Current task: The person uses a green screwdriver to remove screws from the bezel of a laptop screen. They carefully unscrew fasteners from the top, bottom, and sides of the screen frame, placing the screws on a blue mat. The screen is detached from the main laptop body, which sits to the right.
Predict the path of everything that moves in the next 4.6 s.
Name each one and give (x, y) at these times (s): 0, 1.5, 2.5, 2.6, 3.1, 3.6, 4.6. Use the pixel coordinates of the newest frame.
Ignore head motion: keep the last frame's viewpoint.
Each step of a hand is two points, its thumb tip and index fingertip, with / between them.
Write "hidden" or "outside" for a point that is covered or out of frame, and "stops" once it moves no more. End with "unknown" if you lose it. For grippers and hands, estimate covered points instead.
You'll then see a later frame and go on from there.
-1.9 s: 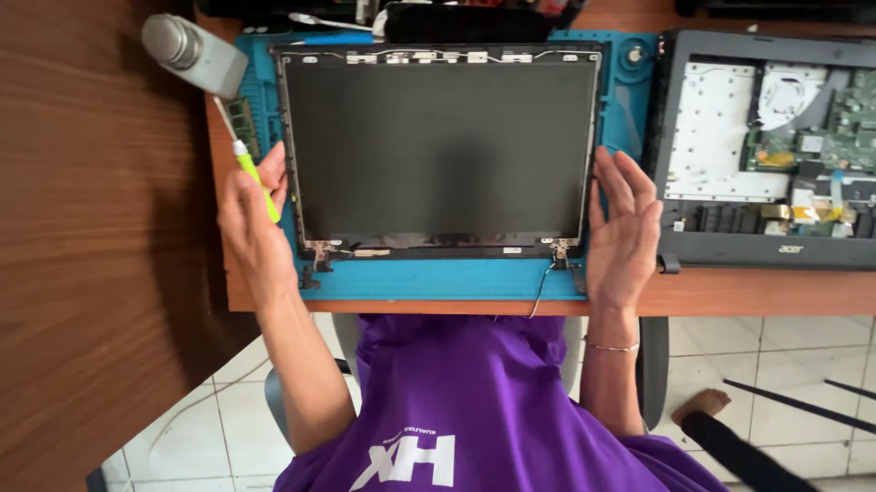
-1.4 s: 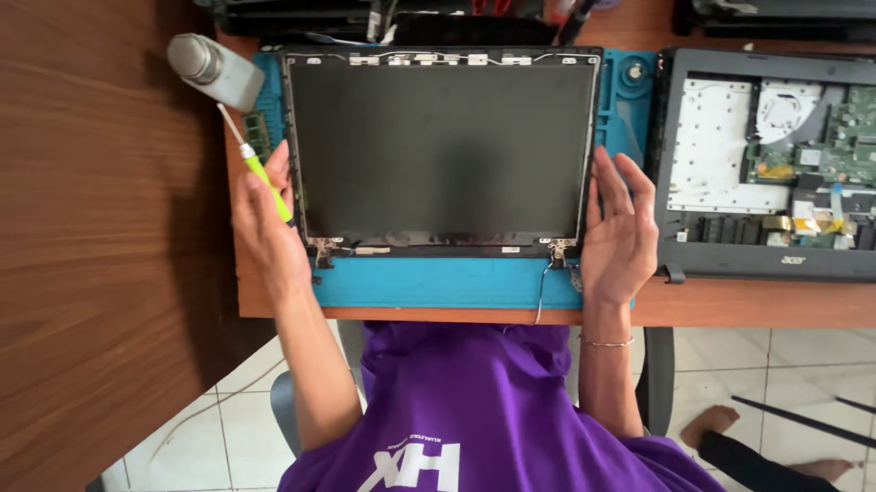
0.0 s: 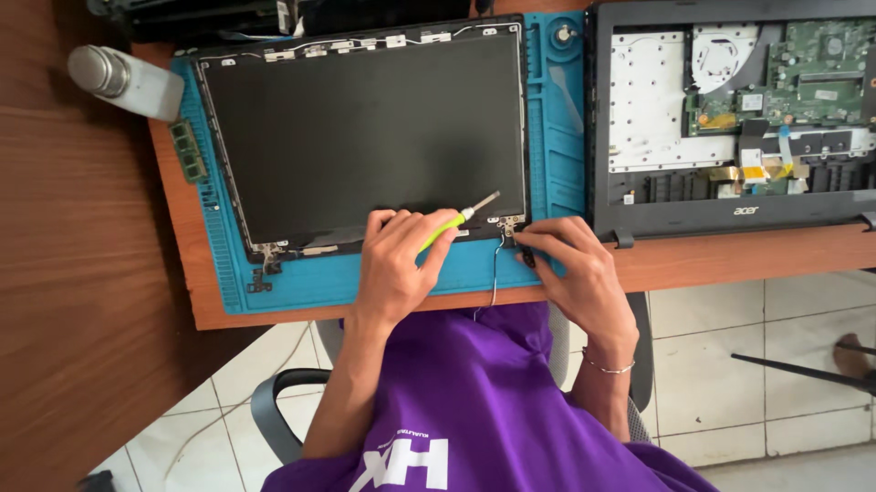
green-handled screwdriver: (456, 221) hidden (256, 247) (259, 248) (237, 246) (213, 233) (210, 233)
laptop screen assembly: (370, 139) (386, 145) (375, 161) (376, 157) (370, 155) (366, 154) (392, 171)
left hand: (454, 227)/(453, 215) (531, 253)/(529, 253) (251, 255)/(248, 259) (254, 254)/(253, 258) (228, 254)/(231, 243) (202, 243)/(220, 221) (196, 244)/(229, 235)
right hand: (527, 254)/(519, 233) (550, 270)/(545, 250) (538, 278)/(507, 247) (538, 277)/(507, 247) (538, 273)/(509, 235) (498, 176)/(541, 107) (497, 190)/(546, 123)

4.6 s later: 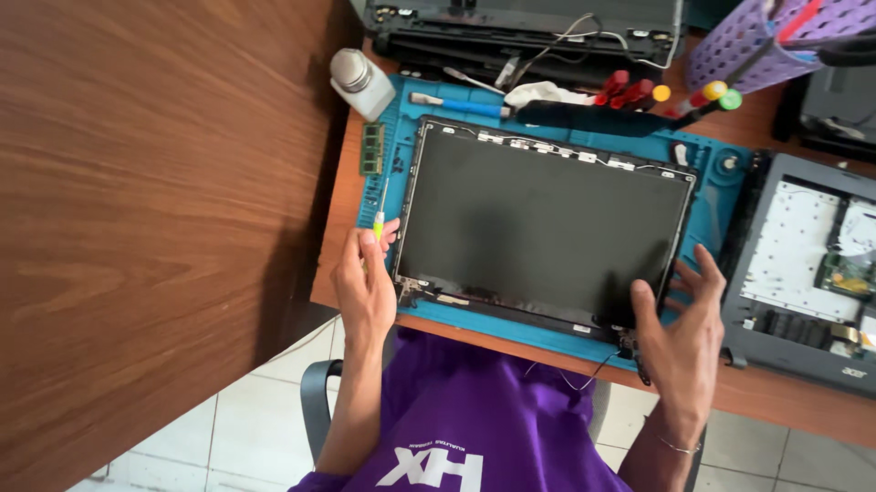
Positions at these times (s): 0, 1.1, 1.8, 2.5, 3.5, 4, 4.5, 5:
green-handled screwdriver: (379, 223) (352, 177) (361, 184) (322, 175) (327, 181) (316, 177) stops
laptop screen assembly: (542, 230) (528, 217) stops
left hand: (370, 230)/(387, 229) (342, 185)/(343, 183) (345, 195)/(370, 198) (320, 178)/(317, 168) (322, 184)/(319, 182) (307, 182)/(307, 181) stops
right hand: (636, 285)/(704, 247) (493, 203)/(506, 152) (470, 142)/(476, 98) (405, 162)/(398, 132) (357, 154)/(352, 139) (357, 141)/(353, 132) (365, 143)/(363, 131) (365, 136)/(367, 132)

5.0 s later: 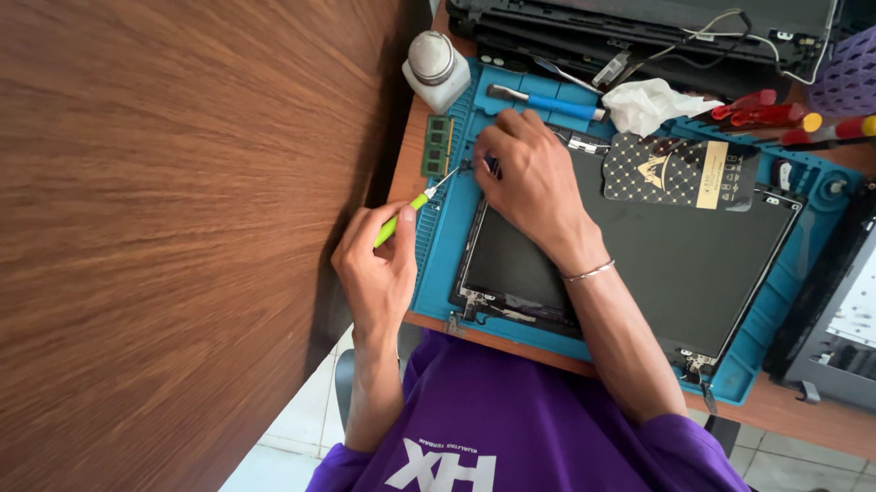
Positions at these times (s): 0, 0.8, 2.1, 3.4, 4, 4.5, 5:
green-handled screwdriver: (419, 202) (504, 263) (578, 246) (669, 185) (675, 149) (674, 145) (717, 193)
laptop screen assembly: (623, 243) (623, 243) (623, 243) (623, 243) (623, 243) (623, 243) (641, 250)
black card with gold pattern: (680, 174) (680, 174) (680, 174) (749, 194) (776, 174) (822, 158) (822, 158)
left hand: (410, 209)/(406, 202) (487, 266)/(488, 253) (566, 249)/(560, 244) (655, 185)/(644, 202) (664, 150)/(659, 166) (665, 142)/(656, 163) (720, 188)/(701, 186)
right hand: (474, 153)/(478, 149) (571, 245)/(587, 234) (671, 267)/(694, 239) (788, 236)/(805, 203) (815, 191)/(832, 186) (829, 213)/(872, 185) (813, 256)/outside

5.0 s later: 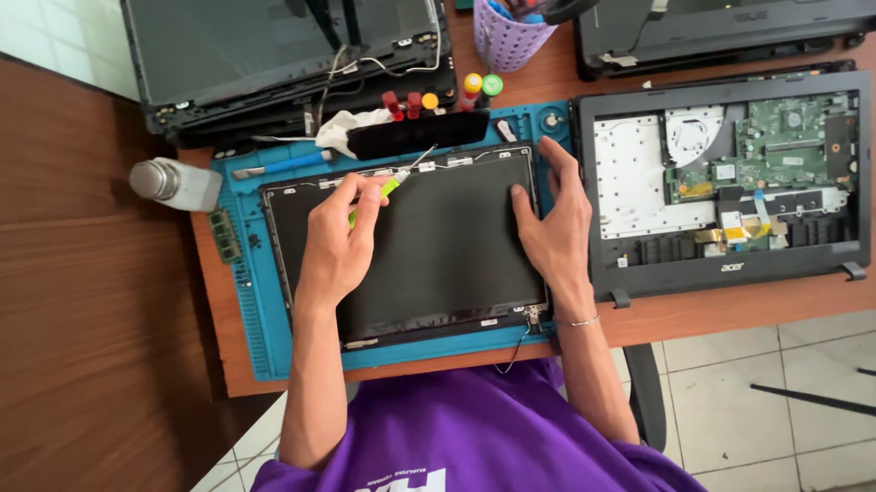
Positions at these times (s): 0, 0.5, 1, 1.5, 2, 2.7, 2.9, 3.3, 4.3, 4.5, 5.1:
green-handled screwdriver: (393, 183) (464, 165) (505, 141) hidden hidden hidden hidden hidden hidden hidden hidden
left hand: (377, 183)/(389, 182) (455, 172)/(439, 171) (506, 144)/(487, 141) (509, 138)/(511, 126) (530, 134)/(538, 109) (552, 129)/(543, 127) (529, 138)/(524, 129) (524, 130)/(519, 120) (551, 138)/(547, 129) (525, 107)/(520, 94) (523, 119)/(524, 104)
right hand: (515, 181)/(542, 130) (529, 182)/(535, 154) (532, 184)/(540, 147) (530, 186)/(539, 148) (523, 185)/(530, 159) (521, 185)/(530, 158) (520, 187)/(528, 160) (522, 179)/(528, 158) (526, 186)/(536, 160) stops

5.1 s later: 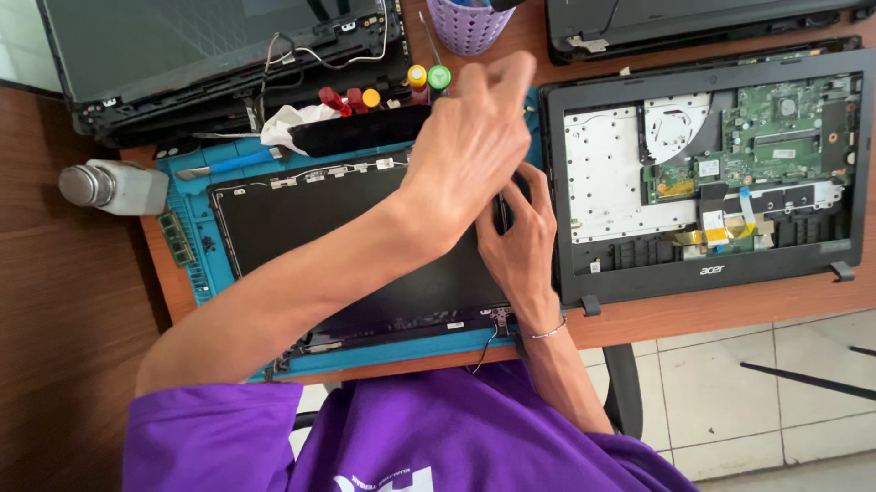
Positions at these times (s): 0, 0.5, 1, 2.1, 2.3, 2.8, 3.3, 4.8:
left hand: (471, 125)/(470, 109) (478, 136)/(481, 126) (498, 144)/(497, 135) (502, 138)/(494, 135) (489, 129)/(485, 118) (497, 148)/(488, 143) (460, 149)/(465, 135) (479, 152)/(481, 143)

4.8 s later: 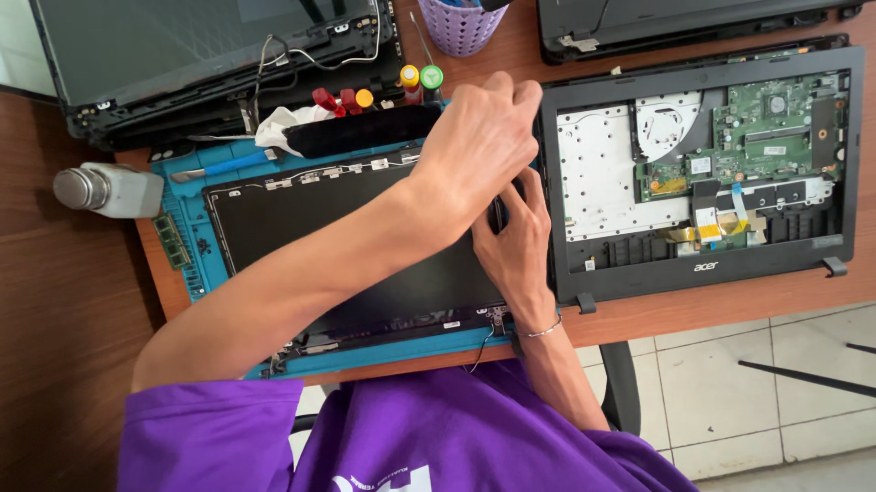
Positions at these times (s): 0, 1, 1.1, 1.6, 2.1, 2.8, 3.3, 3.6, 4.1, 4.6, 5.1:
green-handled screwdriver: hidden hidden hidden hidden hidden hidden hidden hidden hidden (274, 227) (189, 261)
left hand: (471, 149)/(473, 140) (479, 145)/(477, 135) (484, 147)/(479, 142) (509, 144)/(499, 138) (464, 156)/(469, 143) (511, 151)/(503, 145) (475, 144)/(475, 134) (494, 147)/(488, 141) (456, 134)/(454, 128) (268, 234)/(264, 233) (182, 268)/(180, 265)
right hand: (473, 194)/(484, 162) (475, 190)/(482, 163) (476, 189)/(483, 161) (473, 191)/(482, 163) (477, 191)/(485, 161) (477, 192)/(484, 164) (484, 195)/(489, 158) (485, 194)/(490, 165) (488, 194)/(491, 157) (463, 210)/(471, 168) (400, 253)/(399, 197)

